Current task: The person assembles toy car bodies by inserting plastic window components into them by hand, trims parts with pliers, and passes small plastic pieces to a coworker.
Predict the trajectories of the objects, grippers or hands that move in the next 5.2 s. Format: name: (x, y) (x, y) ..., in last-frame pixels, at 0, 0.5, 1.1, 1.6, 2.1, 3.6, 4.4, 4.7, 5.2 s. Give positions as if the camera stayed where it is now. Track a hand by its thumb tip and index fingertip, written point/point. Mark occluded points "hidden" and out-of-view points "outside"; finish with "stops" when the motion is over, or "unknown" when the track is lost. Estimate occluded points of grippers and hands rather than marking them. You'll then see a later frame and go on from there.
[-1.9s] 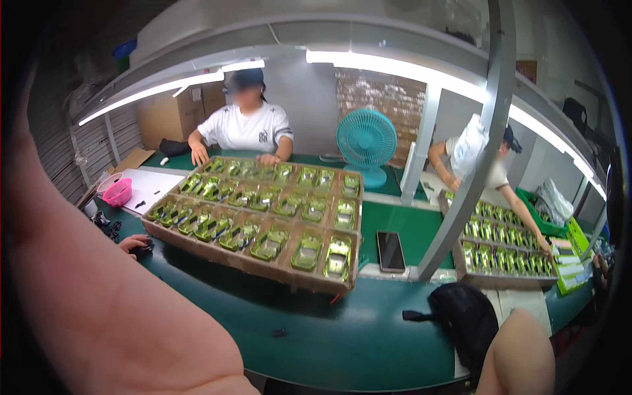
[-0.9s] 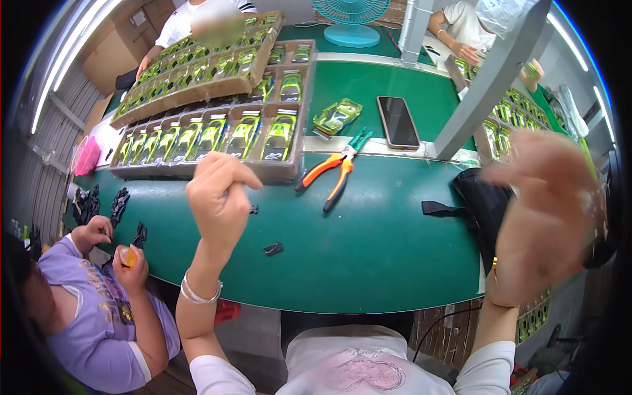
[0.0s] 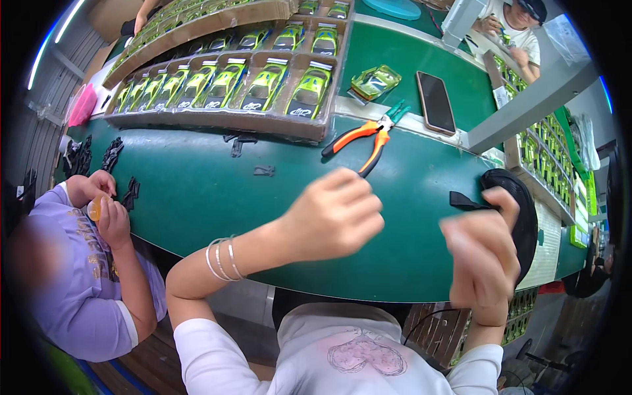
lime green toy car body: (310, 91) (310, 91) (310, 92) (374, 148) (386, 223) (386, 224) (384, 226) (376, 226) (375, 227)
small black plastic window piece: (284, 219) (284, 219) (284, 219) (284, 219) (284, 219) (323, 219) (384, 235) (383, 238) (385, 240)
left hand: (350, 227)/(347, 225) (306, 91)/(292, 81) (316, 92)/(305, 67) (351, 143)/(350, 108) (304, 240)/(308, 231) (317, 224)/(316, 217) (365, 239)/(378, 231) (360, 247)/(376, 232) (364, 249)/(379, 238)
right hand: (435, 245)/(432, 237) (378, 226)/(369, 217) (378, 231)/(370, 223) (390, 223)/(385, 189) (387, 245)/(390, 194) (390, 249)/(399, 225) (398, 250)/(408, 244) (397, 251)/(406, 247) (398, 256)/(405, 245)

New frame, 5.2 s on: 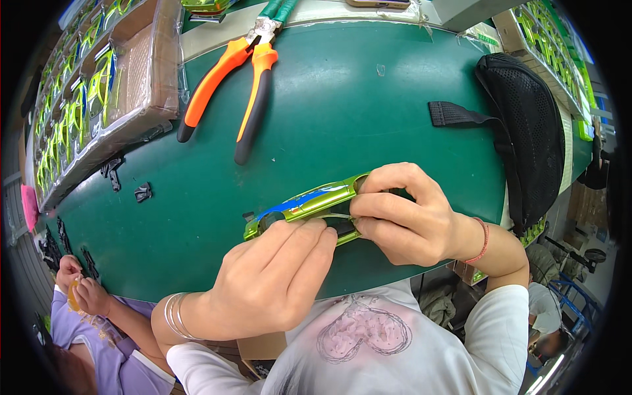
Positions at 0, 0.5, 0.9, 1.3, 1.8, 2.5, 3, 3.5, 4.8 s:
lime green toy car body: (316, 207) (317, 212) (311, 199) (320, 203) (326, 207) (327, 198) (332, 185) (329, 179) (336, 229)
left hand: (308, 250)/(323, 232) (302, 252)/(319, 230) (303, 252)/(320, 222) (309, 248)/(328, 230) (328, 260)/(337, 243) (315, 250)/(334, 236) (326, 228)/(332, 215) (324, 214)/(326, 204) (319, 247)/(303, 202)
right hand: (370, 233)/(375, 220) (369, 234)/(366, 221) (367, 231)/(367, 216) (363, 234)/(364, 225) (362, 234)/(346, 234) (363, 231)/(347, 226) (367, 232)/(360, 226) (361, 214)/(354, 207) (384, 265)/(361, 240)

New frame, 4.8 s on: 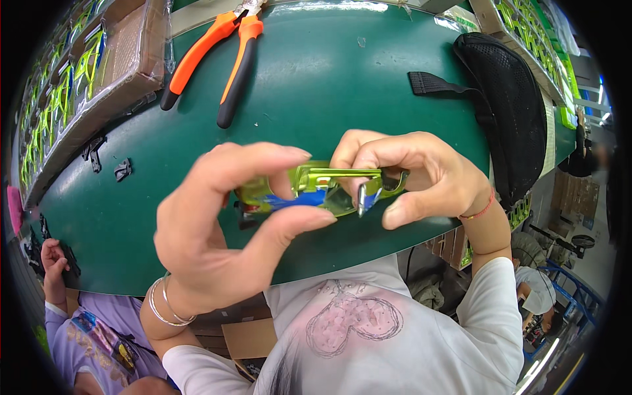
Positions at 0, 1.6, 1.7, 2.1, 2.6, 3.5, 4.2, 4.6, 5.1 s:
lime green toy car body: (321, 188) (325, 192) (326, 192) (318, 189) (324, 189) (307, 170) (330, 168) (337, 164) (571, 50)
orange-handled pliers with green taped jaws: (238, 27) (238, 27) (238, 27) (238, 27) (238, 27) (238, 27) (238, 27) (238, 27) (230, 38)
left hand: (304, 211)/(286, 154) (302, 160)/(295, 150) (302, 161)/(295, 151) (289, 159)/(286, 149) (290, 151)/(282, 147) (309, 200)/(304, 173) (320, 141)/(319, 112) (324, 169)/(329, 134) (226, 96)/(204, 37)
right hand: (374, 226)/(348, 201) (379, 118)/(340, 160) (377, 113)/(349, 166) (374, 176)/(339, 183) (382, 129)/(327, 154) (347, 197)/(339, 177) (349, 200)/(319, 138) (356, 189)/(339, 161) (593, 100)/(586, 76)

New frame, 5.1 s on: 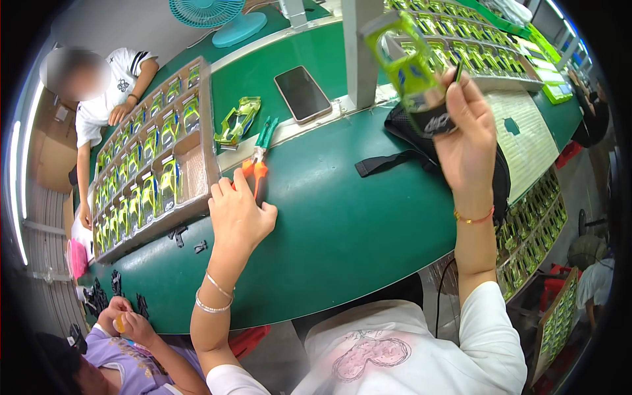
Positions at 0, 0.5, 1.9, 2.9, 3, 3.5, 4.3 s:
lime green toy car body: (413, 74) (327, 187) (322, 212) (321, 226) (321, 227) (324, 208) (328, 205)
orange-handled pliers with green taped jaws: (255, 168) (256, 235) (279, 266) (279, 276) (279, 277) (289, 266) (246, 186)
left hand: (260, 203)/(240, 170) (261, 276)/(268, 251) (264, 295)/(269, 256) (276, 309)/(275, 286) (276, 305)/(275, 281) (277, 300)/(283, 274) (249, 206)/(225, 184)
right hand: (454, 88)/(443, 74) (346, 198)/(325, 173) (342, 232)/(305, 196) (336, 243)/(304, 196) (336, 244)/(304, 196) (343, 229)/(314, 179) (360, 205)/(325, 161)

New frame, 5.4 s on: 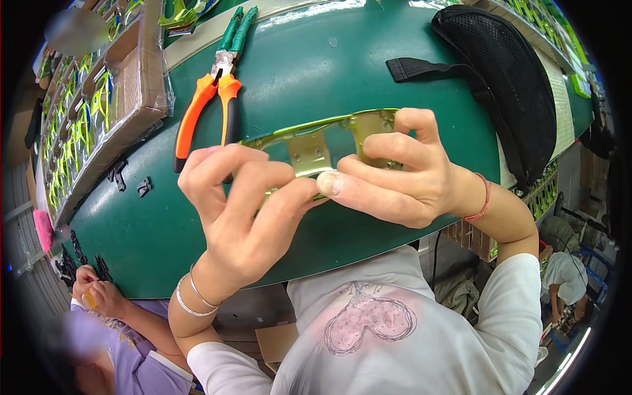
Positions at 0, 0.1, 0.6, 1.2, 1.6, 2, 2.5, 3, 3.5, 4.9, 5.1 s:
lime green toy car body: (316, 153) (316, 152) (286, 172) (302, 151) (303, 151) (312, 146) (312, 137) (319, 132) (318, 135) (311, 126) (304, 136)
left hand: (312, 200)/(299, 175) (307, 195)/(302, 178) (261, 210)/(275, 193) (270, 197)/(291, 187) (274, 205)/(291, 176) (283, 189)/(296, 169) (289, 181)/(296, 168) (292, 182)/(301, 160) (294, 178)/(296, 150) (291, 160)/(280, 148) (294, 171)/(284, 158)
right hand: (340, 189)/(313, 181) (340, 193)/(313, 187) (353, 165)/(344, 157) (352, 185)/(335, 154) (352, 181)/(337, 152) (353, 180)/(345, 146) (359, 170)/(347, 146) (365, 160)/(346, 131) (364, 162)/(348, 129) (461, 296)/(463, 277) (354, 174)/(329, 130)

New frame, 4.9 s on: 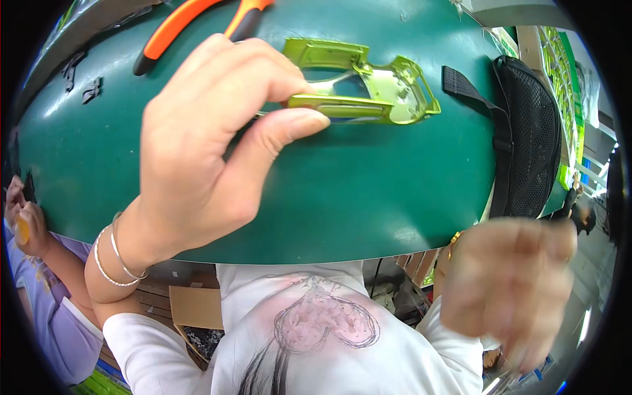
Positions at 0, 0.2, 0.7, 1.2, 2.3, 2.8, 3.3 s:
lime green toy car body: (346, 89) (332, 97) (334, 115) (341, 110) (349, 129) (360, 141) (360, 117)
left hand: (297, 119)/(291, 97) (295, 135)/(291, 113) (296, 132)/(310, 99) (301, 142)/(300, 135) (303, 175)/(323, 94) (96, 200)/(90, 191) (105, 170)/(104, 166)
right hand: (471, 353)/(476, 334) (362, 167)/(383, 105) (351, 159)/(362, 118) (359, 160)/(363, 122) (387, 118)/(382, 84) (383, 140)/(387, 75) (395, 124)/(391, 61)

